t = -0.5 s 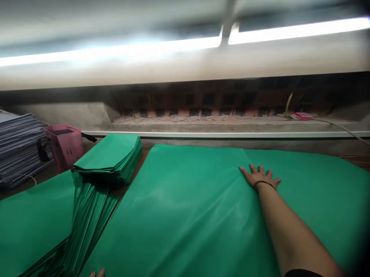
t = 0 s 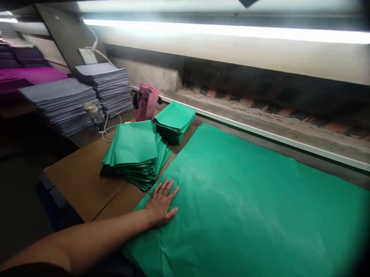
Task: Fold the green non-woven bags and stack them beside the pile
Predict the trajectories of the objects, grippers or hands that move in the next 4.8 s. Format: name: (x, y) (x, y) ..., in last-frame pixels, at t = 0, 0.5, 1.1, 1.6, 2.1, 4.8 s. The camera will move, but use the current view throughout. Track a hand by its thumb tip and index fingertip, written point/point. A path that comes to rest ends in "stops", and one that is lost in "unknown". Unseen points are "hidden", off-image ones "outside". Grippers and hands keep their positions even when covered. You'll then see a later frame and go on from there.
green non-woven bag: (223, 208) (222, 210) (198, 205) (197, 199) (197, 194) (204, 206)
left hand: (175, 207)/(179, 188) (175, 209)/(177, 189) (172, 195)/(172, 187) (163, 195)/(169, 184) (158, 196)/(167, 181) (168, 202)/(169, 179)

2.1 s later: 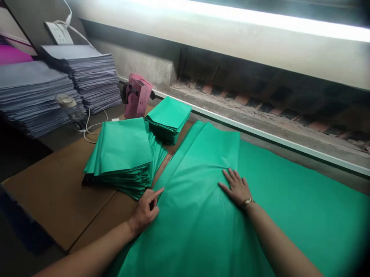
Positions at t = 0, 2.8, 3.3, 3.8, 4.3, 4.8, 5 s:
green non-woven bag: (197, 200) (206, 215) (206, 212) (208, 212) (208, 206) (208, 209) (204, 207)
left hand: (154, 206)/(164, 188) (167, 214)/(166, 186) (171, 200)/(173, 181) (164, 226)/(169, 188) (186, 225)/(190, 200) (167, 244)/(183, 215) (155, 234)/(174, 219)
right hand: (220, 184)/(223, 172) (239, 274)/outside (236, 269)/outside (237, 266)/outside (243, 269)/outside outside/(224, 264) (221, 237)/(234, 222)

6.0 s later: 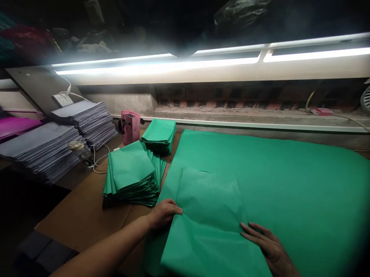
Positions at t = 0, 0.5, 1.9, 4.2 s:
green non-woven bag: (209, 223) (209, 196) (210, 193) (150, 164)
green non-woven bag: (269, 192) (269, 192) (269, 192) (288, 219)
left hand: (178, 215)/(182, 214) (182, 187)/(178, 193) (195, 177)/(195, 168) unknown
right hand: (248, 244)/(241, 230) (242, 209)/(247, 221) (181, 205)/(187, 191) (364, 242)/outside

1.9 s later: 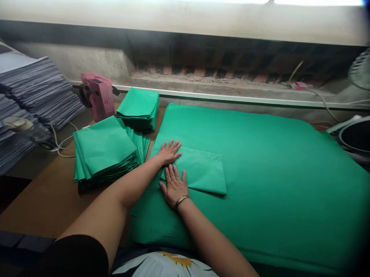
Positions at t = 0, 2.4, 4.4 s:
green non-woven bag: (195, 170) (125, 146) (125, 146)
green non-woven bag: (249, 173) (259, 182) (242, 170)
right hand: (166, 182)/(171, 169) (301, 189)/(311, 189) unknown

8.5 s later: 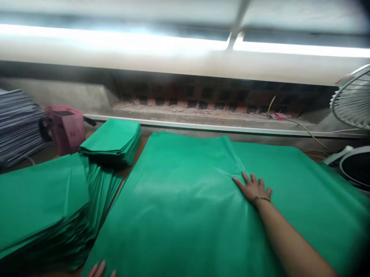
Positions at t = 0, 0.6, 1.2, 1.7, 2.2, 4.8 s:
green non-woven bag: (179, 208) (187, 219) (176, 226) (152, 240) (155, 234) (175, 251)

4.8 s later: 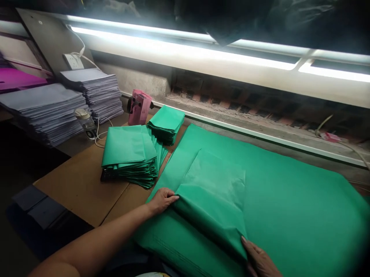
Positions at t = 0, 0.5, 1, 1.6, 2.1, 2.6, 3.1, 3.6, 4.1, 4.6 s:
green non-woven bag: (212, 196) (213, 194) (213, 192) (212, 194) (211, 199) (206, 200) (212, 194) (209, 196) stops
left hand: (179, 197)/(170, 204) (192, 192)/(193, 174) (197, 193)/(199, 181) (196, 207)/(201, 190) (170, 205)/(185, 198) (182, 190)/(189, 185) (187, 186)/(174, 187) (187, 181)/(175, 184) (198, 179)/(201, 169) unknown
right hand: (239, 235)/(239, 252) (239, 229)/(232, 234) (249, 232)/(244, 245) (208, 251)/(217, 232) (237, 179)/(242, 176) (245, 220)/(236, 203) (239, 226)/(241, 240) (237, 221)/(241, 235) (237, 220)/(238, 233) (201, 202)/(207, 195)

